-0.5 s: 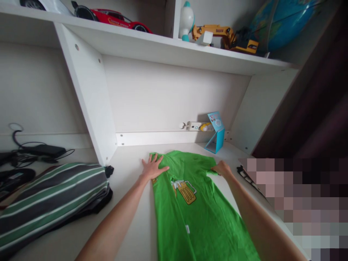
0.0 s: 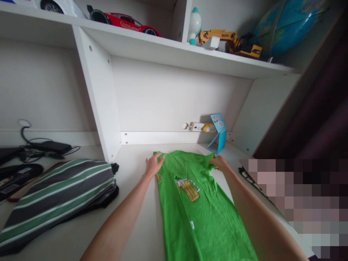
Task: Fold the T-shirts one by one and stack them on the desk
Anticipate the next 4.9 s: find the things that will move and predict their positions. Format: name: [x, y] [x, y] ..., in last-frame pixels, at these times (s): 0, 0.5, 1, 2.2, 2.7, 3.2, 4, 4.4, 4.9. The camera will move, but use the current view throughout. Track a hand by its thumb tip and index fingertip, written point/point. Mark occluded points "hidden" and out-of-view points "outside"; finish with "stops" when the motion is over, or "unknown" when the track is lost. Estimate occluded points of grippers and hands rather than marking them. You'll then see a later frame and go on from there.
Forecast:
green T-shirt: [198, 207] [192, 216] [202, 219] [200, 200] [216, 221] [204, 206] [191, 191] [215, 170] [249, 227]
left hand: [165, 157]/[163, 154] [161, 156]/[162, 152] [164, 156]/[164, 154] [175, 162]/[171, 154] [192, 247]/[187, 210] unknown
right hand: [210, 157]/[212, 157] [171, 168]/[167, 160] [228, 251]/[219, 236] [185, 181]/[183, 167] outside/[219, 240] unknown

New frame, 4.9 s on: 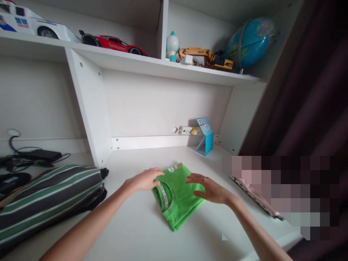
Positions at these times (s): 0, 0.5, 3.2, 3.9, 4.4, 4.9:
green T-shirt: [178, 196] [188, 202] [276, 186] stops
grey and green striped T-shirt: [52, 199] [52, 199] [41, 207] [187, 174] [198, 186] [187, 190]
left hand: [159, 185]/[167, 178] [165, 193]/[169, 186] [78, 173]/[82, 175] [178, 125]/[178, 127] [184, 193]/[185, 194] [142, 153]/[141, 155]
right hand: [195, 196]/[186, 186] [205, 202]/[204, 198] unknown

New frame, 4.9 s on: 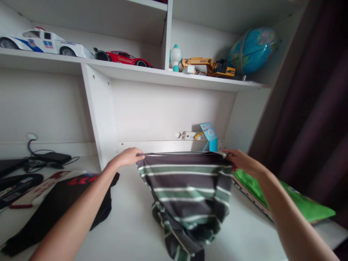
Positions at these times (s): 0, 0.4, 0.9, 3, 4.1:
grey and green striped T-shirt: [188, 196] [176, 141] [179, 198] [169, 206] [164, 196]
left hand: [146, 158]/[144, 159] [136, 137]/[140, 131] [155, 202]/[159, 197] [156, 168]/[158, 166] [157, 170]/[155, 164]
right hand: [224, 153]/[224, 152] [229, 146]/[225, 141] [227, 197]/[221, 196] [191, 164]/[192, 162] unknown

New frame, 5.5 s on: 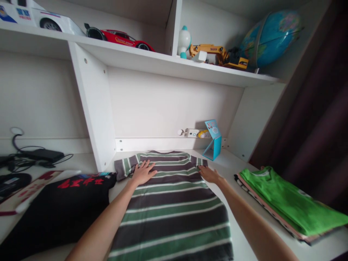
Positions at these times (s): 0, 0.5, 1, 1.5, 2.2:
right hand: [200, 170]/[200, 165] [206, 171]/[208, 168] [235, 227]/[226, 220] [212, 171]/[216, 173] [189, 174]/[188, 167]

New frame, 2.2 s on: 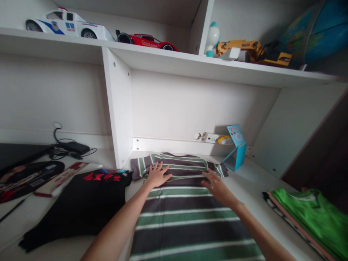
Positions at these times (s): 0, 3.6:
grey and green striped T-shirt: [185, 207] [199, 212]

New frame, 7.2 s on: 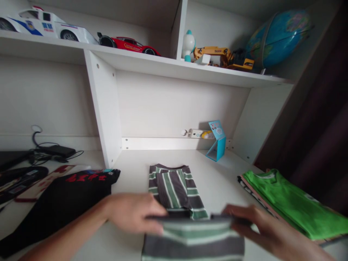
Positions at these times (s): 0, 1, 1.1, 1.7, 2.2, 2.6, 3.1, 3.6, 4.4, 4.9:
grey and green striped T-shirt: [182, 214] [174, 191] [174, 189] [180, 190] [197, 196] [194, 196] [200, 198] [222, 203] [304, 201] [310, 207]
left hand: [158, 213]/[157, 216] [156, 167]/[157, 166] [158, 162]/[158, 162] [165, 181]/[171, 180] [171, 186]/[174, 183] [172, 187]/[172, 180] [179, 193]/[177, 184] [194, 196]/[193, 184] [292, 213]/[283, 193] [173, 179]/[176, 175]
right hand: [221, 208]/[216, 211] [185, 165]/[187, 165] [187, 162]/[189, 162] [199, 187]/[192, 183] [203, 214]/[195, 209] [207, 201]/[205, 188] [215, 193]/[216, 192] [236, 190]/[224, 182] [299, 186]/[296, 178] unknown

